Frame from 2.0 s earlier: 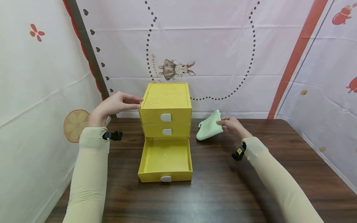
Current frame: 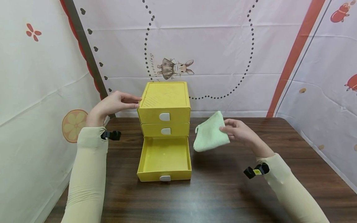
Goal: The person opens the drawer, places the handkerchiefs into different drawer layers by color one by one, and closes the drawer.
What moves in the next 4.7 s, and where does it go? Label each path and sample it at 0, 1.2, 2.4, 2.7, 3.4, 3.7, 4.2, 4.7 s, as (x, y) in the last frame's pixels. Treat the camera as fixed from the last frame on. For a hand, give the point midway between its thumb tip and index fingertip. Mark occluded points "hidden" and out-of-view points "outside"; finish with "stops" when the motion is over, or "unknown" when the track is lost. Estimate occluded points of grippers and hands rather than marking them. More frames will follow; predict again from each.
light green handkerchief: (211, 134) (200, 144) (182, 149) (179, 150) (171, 153) (169, 153) (168, 154) (168, 156)
right hand: (218, 127) (207, 137) (189, 142) (185, 143) (177, 145) (174, 147) (175, 147) (177, 150)

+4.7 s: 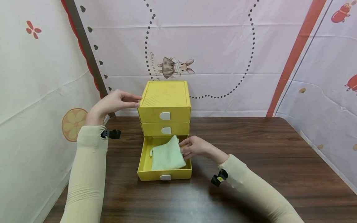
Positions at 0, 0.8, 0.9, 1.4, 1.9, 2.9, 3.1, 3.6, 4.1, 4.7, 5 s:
right hand: (177, 149) (183, 149) (183, 149) (183, 153) (181, 160) (173, 177) (172, 181) (169, 184) (168, 185) (168, 183) (168, 182)

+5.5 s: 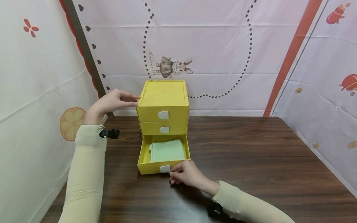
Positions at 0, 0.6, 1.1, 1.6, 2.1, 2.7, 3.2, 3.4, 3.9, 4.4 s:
light green handkerchief: (167, 152) (167, 147) (166, 144) (166, 142) (166, 140) (166, 138) hidden hidden hidden hidden
yellow drawer with white handle: (165, 165) (164, 160) (163, 155) (163, 151) (164, 150) (164, 146) (164, 143) (164, 141) stops
right hand: (167, 175) (166, 168) (165, 163) (164, 159) (164, 157) (164, 154) (164, 150) (165, 149) stops

